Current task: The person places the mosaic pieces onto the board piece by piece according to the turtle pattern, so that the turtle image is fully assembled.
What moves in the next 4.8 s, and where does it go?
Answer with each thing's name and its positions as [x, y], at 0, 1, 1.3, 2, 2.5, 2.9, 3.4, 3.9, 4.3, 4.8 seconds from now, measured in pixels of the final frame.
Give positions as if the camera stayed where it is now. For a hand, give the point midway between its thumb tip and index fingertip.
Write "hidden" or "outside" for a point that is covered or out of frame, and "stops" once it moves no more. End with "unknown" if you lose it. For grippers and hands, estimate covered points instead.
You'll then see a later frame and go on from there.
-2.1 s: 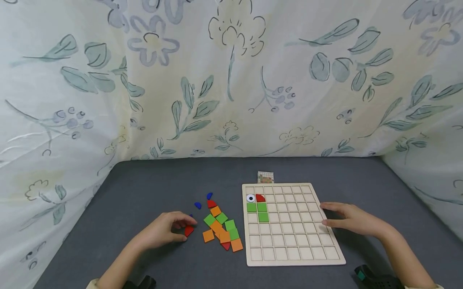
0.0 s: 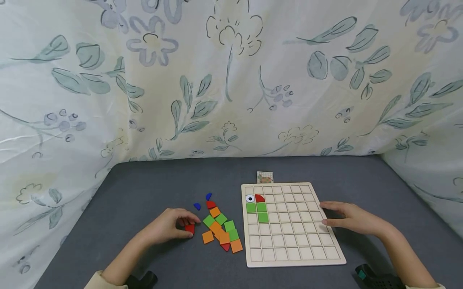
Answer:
red quarter-circle tile: [190, 229] [224, 215] [245, 212] [262, 223] [265, 226] stops
left hand: [197, 230] [231, 218] [252, 216] [269, 227] [272, 230] [274, 230] [274, 228] [249, 213] [218, 212] [214, 207]

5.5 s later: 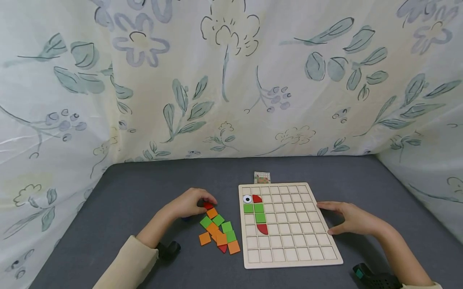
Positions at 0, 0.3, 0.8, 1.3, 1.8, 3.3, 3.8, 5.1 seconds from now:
red quarter-circle tile: [209, 206] [208, 206] [207, 204] [207, 198] [227, 197] [271, 205] [269, 203] [270, 209]
left hand: [213, 209] [212, 208] [211, 207] [212, 200] [233, 200] [276, 209] [276, 209] [237, 191]

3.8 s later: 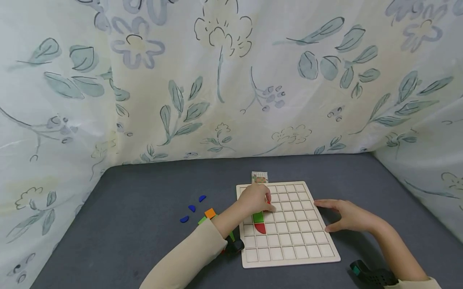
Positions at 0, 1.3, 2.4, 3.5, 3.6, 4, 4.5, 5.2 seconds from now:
green square tile: [205, 224] [205, 224] [205, 224] [203, 225] [203, 225] [200, 219] [200, 215] [232, 205]
left hand: [274, 208] [235, 191] [210, 228] [209, 230] [209, 229] [205, 223] [206, 218] [238, 207]

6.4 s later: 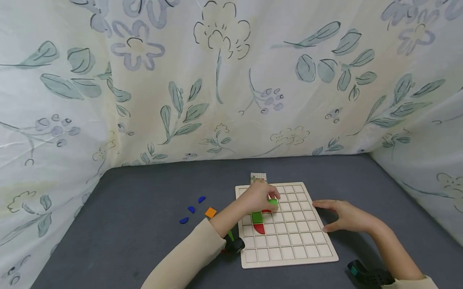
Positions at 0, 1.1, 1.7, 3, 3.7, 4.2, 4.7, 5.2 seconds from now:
left hand: [280, 206] [283, 210] [284, 207] [215, 202] [216, 213] [215, 216] [216, 216] [215, 208]

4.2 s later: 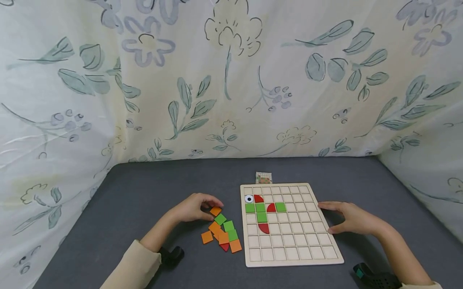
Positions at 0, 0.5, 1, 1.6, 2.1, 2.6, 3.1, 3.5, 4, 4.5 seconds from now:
orange square tile: [216, 211] [215, 212] [214, 206] [213, 201] [236, 201] [268, 210] [273, 216] stops
left hand: [220, 214] [221, 214] [220, 207] [219, 201] [242, 203] [274, 213] [280, 219] [279, 221] [279, 220] [270, 219]

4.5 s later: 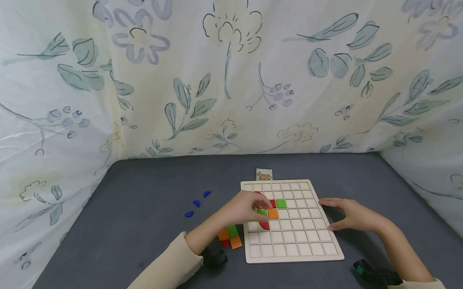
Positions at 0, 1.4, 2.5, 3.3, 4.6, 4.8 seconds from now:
orange square tile: hidden [207, 233] [207, 234] [219, 227] [276, 224] [276, 224]
left hand: [271, 216] [213, 235] [214, 235] [227, 230] [283, 228] [283, 228]

